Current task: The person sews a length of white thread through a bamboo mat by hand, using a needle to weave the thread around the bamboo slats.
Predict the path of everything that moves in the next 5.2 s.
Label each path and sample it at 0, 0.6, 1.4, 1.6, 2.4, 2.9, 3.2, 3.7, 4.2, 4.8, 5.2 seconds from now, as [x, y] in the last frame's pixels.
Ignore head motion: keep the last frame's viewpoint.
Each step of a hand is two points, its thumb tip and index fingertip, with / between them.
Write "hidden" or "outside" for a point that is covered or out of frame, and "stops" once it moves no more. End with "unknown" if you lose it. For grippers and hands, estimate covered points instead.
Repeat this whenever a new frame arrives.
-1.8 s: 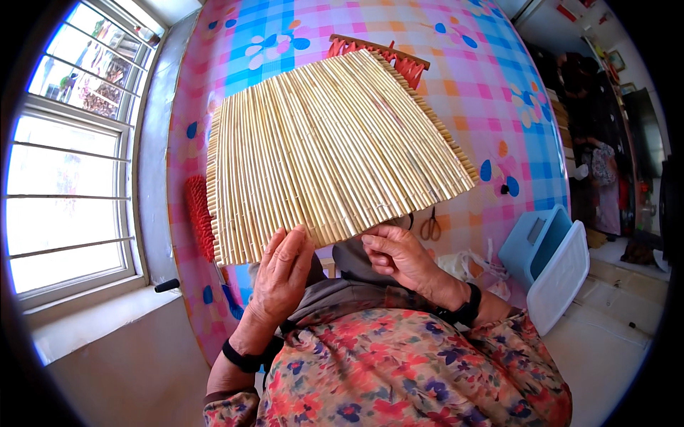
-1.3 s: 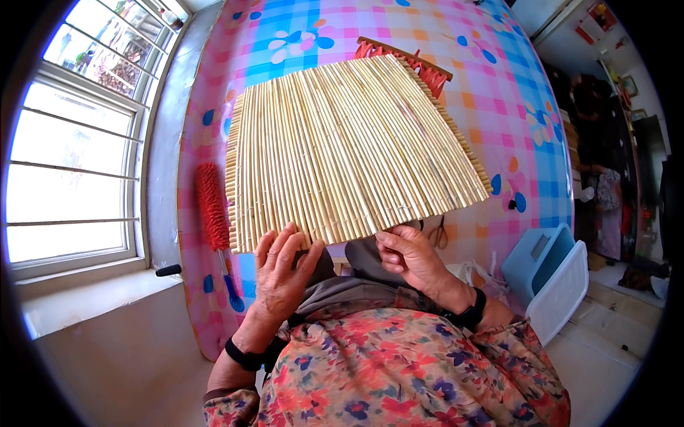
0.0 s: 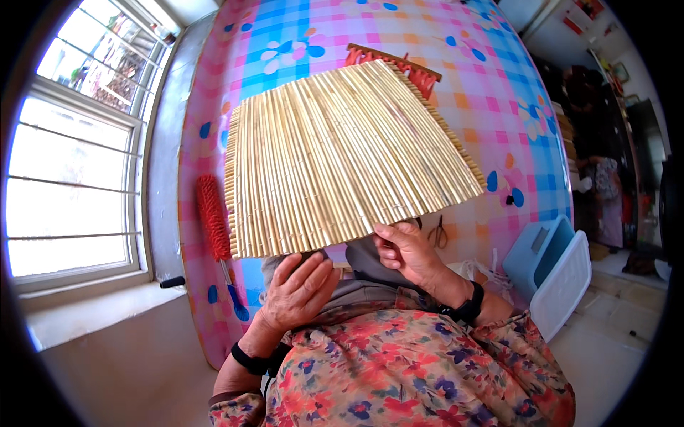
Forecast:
white thread: hidden hidden hidden hidden [403, 236] [381, 259] [363, 265] [340, 264] [380, 267] [359, 265] [356, 268]
left hand: [322, 284]/[333, 271] [325, 256]/[338, 229] [325, 251]/[340, 226] [325, 251]/[340, 225] [328, 250]/[340, 227] [361, 279]/[369, 257] [350, 275]/[363, 264] [321, 257]/[330, 258] [345, 278]/[349, 279] [350, 269]/[351, 269] [352, 269]/[354, 272]
right hand: [381, 225]/[381, 240] [394, 234]/[382, 235] [394, 239]/[378, 233] [395, 239]/[380, 232] [412, 237]/[396, 233] [395, 283]/[383, 287] [364, 318]/[359, 313] [376, 301]/[360, 288] outside [368, 275]/[359, 256] [370, 271]/[364, 264]

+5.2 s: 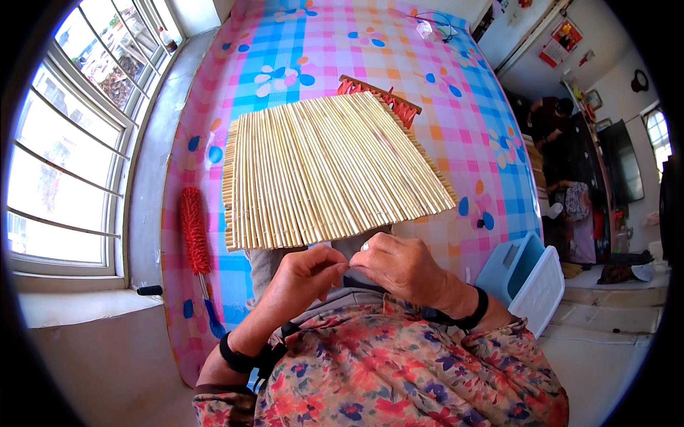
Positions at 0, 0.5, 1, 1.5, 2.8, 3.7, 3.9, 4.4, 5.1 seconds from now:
white thread: [348, 266] [353, 243] [337, 259] [343, 261] [344, 252] [345, 247] [345, 249] [349, 248] [346, 256]
left hand: [344, 267]/[345, 271] [337, 251]/[340, 255] [336, 257]/[341, 260] [341, 258]/[346, 263] [341, 255]/[345, 256] [343, 255]/[349, 252] [344, 258]/[349, 251] [346, 256]/[350, 249] [342, 265]/[352, 249]
right hand: [361, 268]/[357, 260] [376, 241]/[370, 240] [352, 272]/[350, 264] [356, 274]/[355, 265] [358, 255]/[352, 249] [353, 243]/[350, 242] stops

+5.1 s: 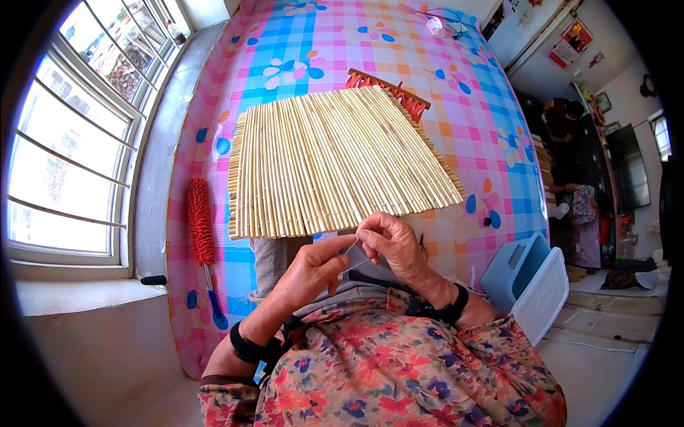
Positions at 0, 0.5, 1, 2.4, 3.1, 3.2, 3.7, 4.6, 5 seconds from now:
bamboo slat mat: [336, 161] [336, 161] [336, 161] [336, 161] [336, 161] [336, 161] [337, 160] [341, 132] [348, 108]
white thread: [351, 249] [350, 248] [352, 246] [380, 255] [423, 244] [426, 244] [446, 235] [396, 260] [408, 259]
sewing needle: hidden hidden hidden [467, 254] [502, 219] [504, 220] [503, 217] hidden hidden
left hand: [347, 257]/[357, 241] [345, 259]/[359, 243] [342, 252]/[353, 250] [292, 228]/[303, 230] [337, 268]/[341, 260] [339, 274]/[345, 266] [344, 247]/[358, 228] [342, 183]/[356, 156] [332, 125]/[348, 95]
right hand: [362, 232]/[358, 232] [367, 227]/[354, 226] [363, 235]/[359, 235] [451, 256]/[451, 254] [512, 215]/[507, 215] [522, 211]/[516, 209] [514, 212]/[507, 204] [397, 211]/[394, 204] [400, 154]/[398, 146]

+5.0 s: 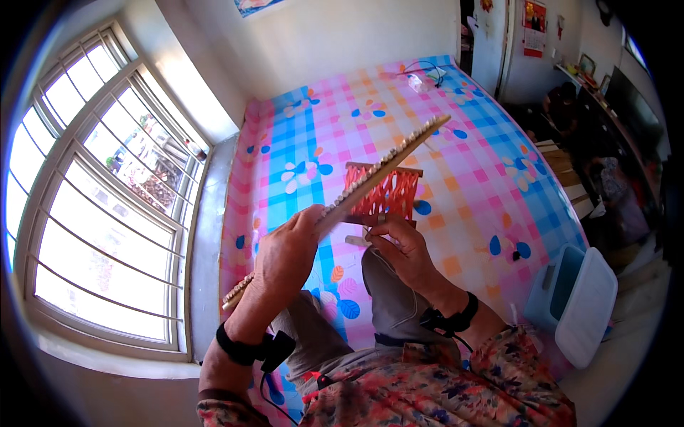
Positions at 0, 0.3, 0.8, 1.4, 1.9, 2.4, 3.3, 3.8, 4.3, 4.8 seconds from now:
bamboo slat mat: [344, 205] [346, 203] [343, 230] [342, 250] [347, 255] [350, 258] [355, 258] [357, 258] [371, 258] [386, 271]
sewing needle: hidden hidden [303, 240] [305, 260] [312, 265] [318, 267] [332, 269] [336, 269] hidden hidden
left hand: [313, 237]/[318, 211] [297, 229]/[292, 195] [285, 264]/[277, 235] [293, 281]/[283, 254] [300, 285]/[291, 257] [302, 288]/[293, 262] [314, 292]/[309, 266] [318, 291]/[313, 267] [333, 295]/[329, 267] [352, 311]/[352, 286]
right hand: [373, 242]/[371, 236] [359, 226]/[355, 217] [313, 250]/[307, 237] [317, 269]/[307, 256] [325, 272]/[316, 261] [333, 276]/[320, 264] [348, 278]/[331, 266] [347, 277]/[339, 269] [358, 280]/[356, 277] [385, 301]/[382, 295]

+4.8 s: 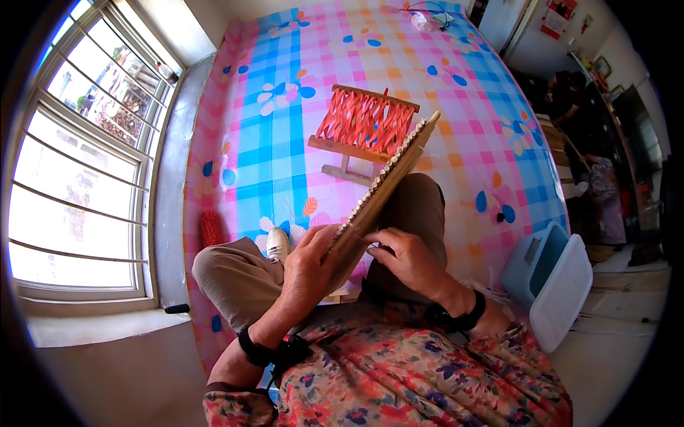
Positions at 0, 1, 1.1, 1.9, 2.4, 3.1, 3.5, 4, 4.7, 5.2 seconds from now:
bamboo slat mat: [370, 209] [374, 205] [374, 205] [361, 232] [354, 205] [345, 204] [351, 200] [360, 180] [361, 178] [354, 190]
white thread: hidden [394, 268] [394, 268] [390, 296] [387, 295] [389, 314] [385, 308] [394, 306] stops
left hand: [333, 257]/[335, 227] [345, 239]/[346, 218] [345, 239]/[346, 218] [338, 311]/[350, 272] [344, 305]/[357, 288] [339, 289]/[346, 279] [343, 281]/[351, 263] [348, 259]/[360, 239] [347, 262]/[359, 241] [345, 271]/[353, 256]
right hand: [372, 248]/[368, 240] [382, 238]/[377, 233] [381, 239]/[377, 235] [373, 278]/[373, 242] [396, 257]/[395, 232] [377, 294]/[372, 279] [370, 275]/[370, 263] [376, 253]/[371, 236] [377, 246]/[373, 242] [383, 268]/[378, 263]

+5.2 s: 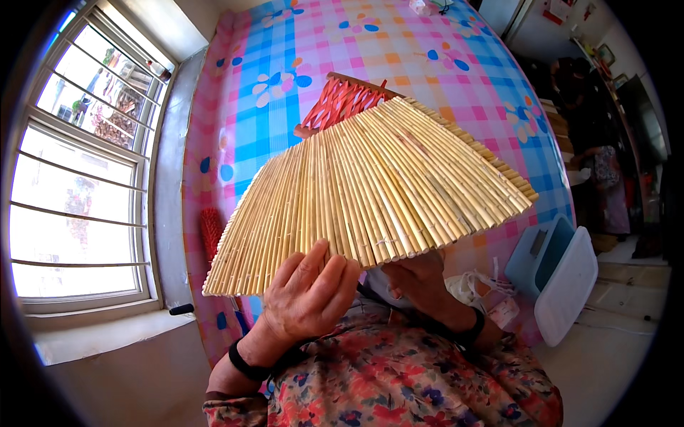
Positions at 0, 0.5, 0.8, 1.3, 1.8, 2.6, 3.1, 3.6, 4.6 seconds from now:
left hand: [345, 278]/[353, 264] [345, 290]/[356, 278] [347, 290]/[357, 278] [345, 292]/[354, 280] [341, 292]/[350, 283] [349, 292]/[351, 282] [351, 291]/[353, 278] [347, 286]/[352, 275] [345, 288]/[353, 277]
right hand: [385, 269]/[380, 264] [386, 282]/[381, 280] [386, 283]/[382, 284] [388, 288]/[380, 275] [390, 288]/[384, 285] [389, 300]/[379, 286] [390, 301]/[378, 281] [389, 308]/[380, 278] [392, 289]/[387, 276]

